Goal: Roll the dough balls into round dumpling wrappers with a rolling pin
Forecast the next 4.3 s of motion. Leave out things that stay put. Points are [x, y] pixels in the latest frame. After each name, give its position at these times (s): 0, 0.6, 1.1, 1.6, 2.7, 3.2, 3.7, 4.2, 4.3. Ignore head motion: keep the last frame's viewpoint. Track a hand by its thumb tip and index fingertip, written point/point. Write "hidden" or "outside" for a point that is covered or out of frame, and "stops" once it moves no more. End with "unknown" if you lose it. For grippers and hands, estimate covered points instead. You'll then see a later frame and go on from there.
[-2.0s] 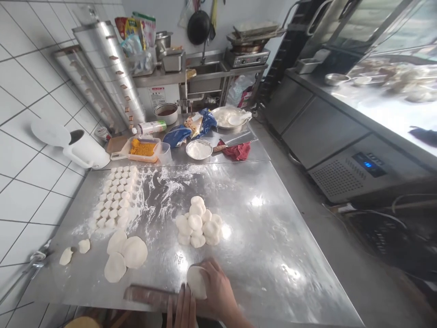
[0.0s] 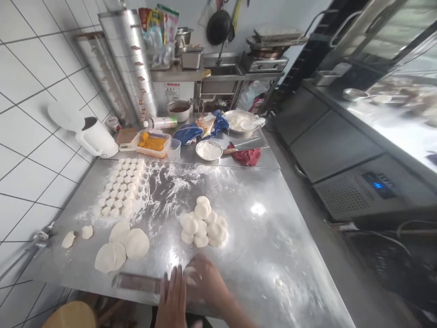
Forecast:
wooden rolling pin: [166, 287] [180, 270] [178, 299] [186, 289] [168, 286] [168, 278] [176, 279] [175, 302] [182, 275]
white dough piece: [202, 242] [205, 263] [208, 281] [215, 281] [127, 237] stops
white dough piece: hidden hidden hidden hidden [181, 220] [189, 240] [199, 262] [209, 286] hidden
left hand: [198, 297]/[190, 273] [210, 294]/[201, 267] [211, 294]/[211, 278] [217, 297]/[216, 281] [191, 288]/[184, 271] [196, 282]/[187, 259] [205, 294]/[198, 267] [205, 301]/[209, 288] [211, 297]/[206, 269]
right hand: [197, 276]/[191, 277] [208, 274]/[201, 276] [215, 274]/[207, 275] [221, 275]/[210, 271] [178, 229]/[175, 219] [191, 270]/[183, 269] [202, 269]/[196, 272] [213, 270]/[204, 273] [211, 271]/[202, 271]

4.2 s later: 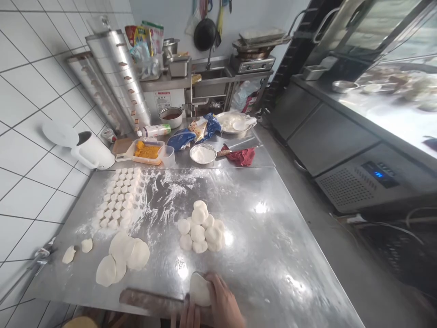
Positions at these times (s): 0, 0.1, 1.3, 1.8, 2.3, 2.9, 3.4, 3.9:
wooden rolling pin: [173, 307] [179, 280] [183, 279] [169, 290] [162, 296] [171, 291] [174, 299] [181, 274]
white dough piece: [200, 289] hidden hidden [144, 231] stops
white dough piece: hidden hidden [185, 223] [182, 223] [190, 279] [196, 278] [201, 285] hidden
left hand: [203, 304]/[205, 291] [210, 300]/[202, 272] [216, 300]/[205, 268] [193, 293]/[181, 273] [184, 290]/[180, 281] [202, 295]/[195, 276] [206, 295]/[200, 281] [211, 298]/[202, 270]
right hand: [210, 272]/[202, 276] [207, 274]/[199, 274] [211, 277]/[205, 278] [177, 230]/[171, 222] [195, 275]/[185, 264] [201, 273]/[194, 276] [209, 273]/[201, 272] [208, 273]/[201, 271]

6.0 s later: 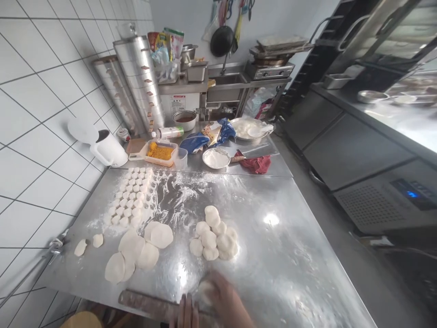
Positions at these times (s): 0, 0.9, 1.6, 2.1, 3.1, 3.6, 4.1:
wooden rolling pin: hidden [191, 283] [193, 294] [195, 304] [181, 300] [183, 288] [186, 296]
white dough piece: [207, 291] hidden [216, 287] [212, 291] [129, 255] stops
white dough piece: hidden hidden hidden hidden [211, 236] [211, 291] hidden
right hand: [213, 277]/[206, 272] [219, 286]/[211, 286] [226, 292]/[216, 282] [229, 289]/[222, 295] [206, 236]/[201, 228] [209, 284]/[204, 291] [216, 286]/[211, 292]

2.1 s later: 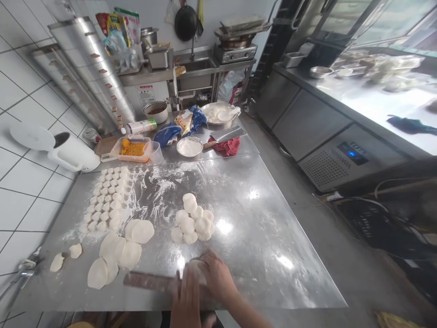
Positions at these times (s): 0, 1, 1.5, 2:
wooden rolling pin: [175, 286] [165, 286] [165, 275] [166, 282]
white dough piece: [196, 270] [109, 259] stops
white dough piece: hidden [187, 221] [189, 271] hidden
left hand: [213, 300]/[198, 273] [188, 286]/[185, 270] [197, 284]/[180, 258] [200, 290]/[190, 267]
right hand: [205, 265]/[199, 271] [181, 222]/[177, 216] [187, 265]/[183, 272] [194, 265]/[191, 271]

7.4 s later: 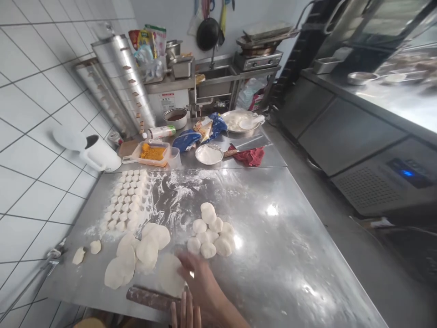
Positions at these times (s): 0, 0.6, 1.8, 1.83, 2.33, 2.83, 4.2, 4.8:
wooden rolling pin: [178, 306] [180, 285] [191, 286] [191, 292] [188, 327] [196, 298] [180, 316] [192, 286]
white dough piece: [171, 273] [151, 249] [151, 249] [151, 249] [151, 249] [151, 249] hidden hidden
white dough piece: [194, 245] [205, 285] hidden hidden [220, 301] [224, 290] [152, 234] [152, 234]
white dough piece: hidden hidden hidden hidden hidden hidden [210, 284] [214, 293]
left hand: [205, 308]/[197, 297] [213, 302]/[199, 274] [225, 318]/[216, 285] [226, 321]/[216, 287] outside/[223, 319] [232, 324]/[225, 293] [204, 304]/[203, 300] [224, 305]/[215, 278]
right hand: [189, 267]/[182, 261] [207, 284]/[198, 284] [221, 285]/[215, 289] [220, 285]/[215, 291] [234, 292]/[222, 293] [233, 291]/[223, 284] [210, 278]/[205, 280] [220, 284]/[213, 285]

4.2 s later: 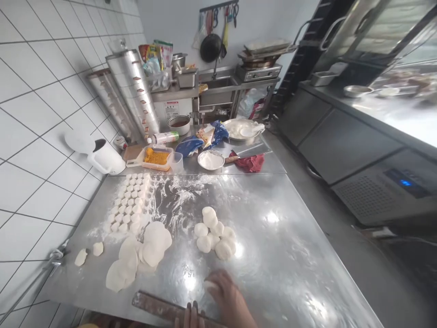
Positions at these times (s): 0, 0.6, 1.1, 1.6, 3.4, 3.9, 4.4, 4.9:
wooden rolling pin: [183, 316] [195, 287] [196, 326] [202, 295] [195, 304] [196, 283] [198, 312] [202, 302]
white dough piece: [212, 286] [216, 296] [219, 305] [226, 294] [168, 244] stops
white dough piece: [208, 214] [208, 214] [208, 214] [208, 214] [210, 213] [213, 249] [217, 298] [220, 293]
left hand: [206, 305]/[206, 300] [226, 307]/[218, 279] [230, 323]/[232, 307] [232, 317]/[229, 289] [217, 311]/[216, 295] [222, 304]/[212, 275] [219, 319]/[221, 298] [229, 319]/[226, 292]
right hand: [213, 279]/[208, 281] [222, 285]/[215, 286] [229, 289]/[222, 295] [235, 293]/[224, 287] [210, 219]/[211, 210] [216, 285]/[210, 289] [226, 289]/[218, 289] [234, 290]/[225, 283]

